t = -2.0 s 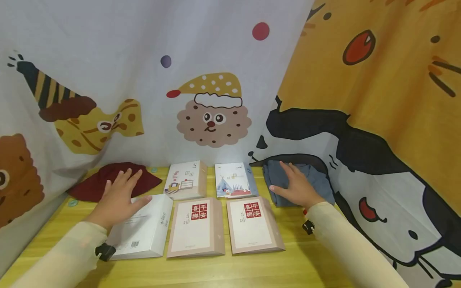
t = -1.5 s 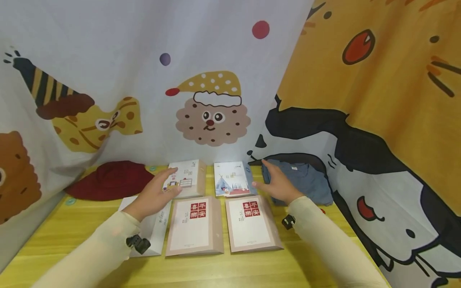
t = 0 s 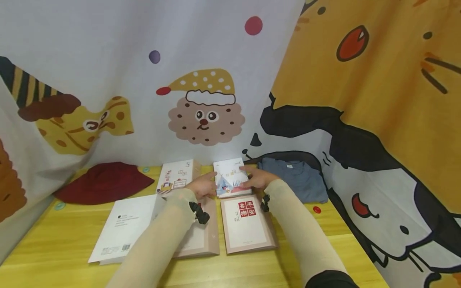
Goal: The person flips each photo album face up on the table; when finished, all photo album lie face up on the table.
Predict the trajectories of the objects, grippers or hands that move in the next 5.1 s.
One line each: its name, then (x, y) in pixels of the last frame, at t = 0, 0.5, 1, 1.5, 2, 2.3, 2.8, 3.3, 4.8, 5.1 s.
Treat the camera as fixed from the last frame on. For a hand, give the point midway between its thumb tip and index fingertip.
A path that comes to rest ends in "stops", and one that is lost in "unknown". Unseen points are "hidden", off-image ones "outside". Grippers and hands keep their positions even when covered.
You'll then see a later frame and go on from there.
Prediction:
white album with blue illustration: (232, 177) (233, 177) (234, 177) (234, 177) (234, 176) (233, 175) (227, 173) (230, 168) (228, 178) (229, 177)
left hand: (218, 180) (217, 180) (216, 179) (213, 177) (219, 176) (221, 175) (218, 170) (226, 167) (202, 169) (179, 165)
right hand: (242, 177) (244, 177) (245, 177) (246, 177) (244, 177) (244, 176) (233, 173) (234, 166) (239, 172) (223, 169)

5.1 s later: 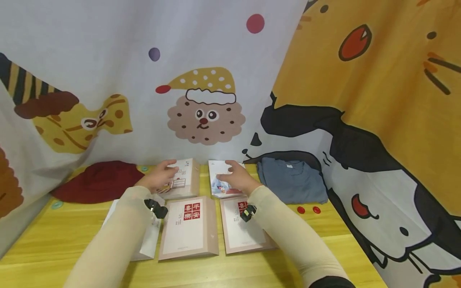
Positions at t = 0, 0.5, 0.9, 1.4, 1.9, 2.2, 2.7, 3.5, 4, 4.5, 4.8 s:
white album with red and yellow illustration: (179, 178) (176, 178) (175, 177) (178, 177) (175, 176) (176, 173) (179, 168) (184, 174) (180, 177) (177, 178) (176, 179)
left hand: (178, 165) (160, 178) (159, 181) (162, 180) (164, 177) (166, 172) (168, 156) (174, 172) (166, 175) (160, 174) (148, 176)
right hand: (222, 169) (188, 177) (185, 180) (188, 180) (188, 181) (188, 180) (178, 168) (199, 167) (195, 175) (190, 173) (188, 173)

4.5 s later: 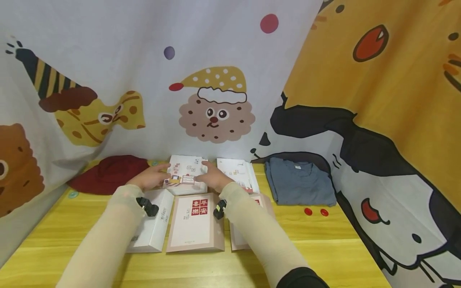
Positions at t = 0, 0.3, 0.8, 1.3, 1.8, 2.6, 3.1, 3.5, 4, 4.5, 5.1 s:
white album with black lettering: (140, 222) (140, 222) (140, 222) (136, 220) (135, 216) (137, 213) (138, 219) (138, 224) (138, 223) stops
left hand: (171, 170) (159, 172) (126, 198) (116, 215) (116, 209) (124, 204) (137, 205) (139, 213) (122, 208) (124, 205) (162, 212)
right hand: (199, 170) (197, 170) (165, 206) (147, 220) (149, 218) (147, 221) (148, 204) (152, 213) (151, 219) (151, 215) (195, 205)

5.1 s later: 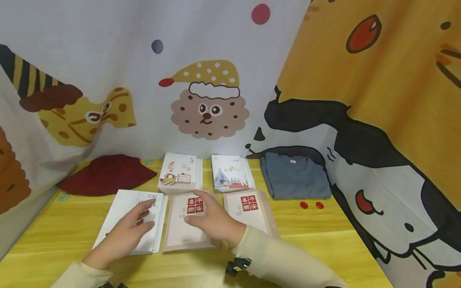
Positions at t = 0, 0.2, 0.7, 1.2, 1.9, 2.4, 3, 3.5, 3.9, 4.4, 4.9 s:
pink album with red characters: (192, 222) (191, 221) (191, 221) (193, 221) (193, 219) (191, 222) (193, 218) (201, 225) (201, 222) (196, 219) (192, 219)
left hand: (156, 212) (172, 219) (176, 215) (181, 218) (180, 216) (182, 216) (185, 203) (196, 212) (183, 212) (179, 206) (186, 206)
right hand: (189, 204) (201, 207) (204, 216) (207, 215) (205, 217) (204, 217) (199, 216) (213, 205) (220, 208) (212, 208) (229, 198)

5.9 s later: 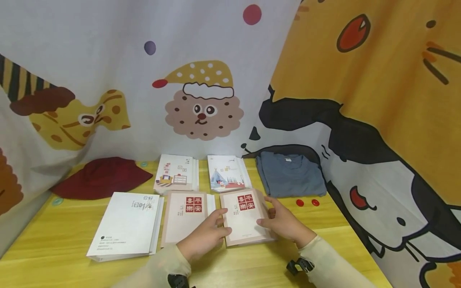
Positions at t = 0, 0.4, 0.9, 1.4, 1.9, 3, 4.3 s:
left hand: (230, 220) (232, 216) (235, 216) (234, 216) (234, 213) (247, 212) (234, 212)

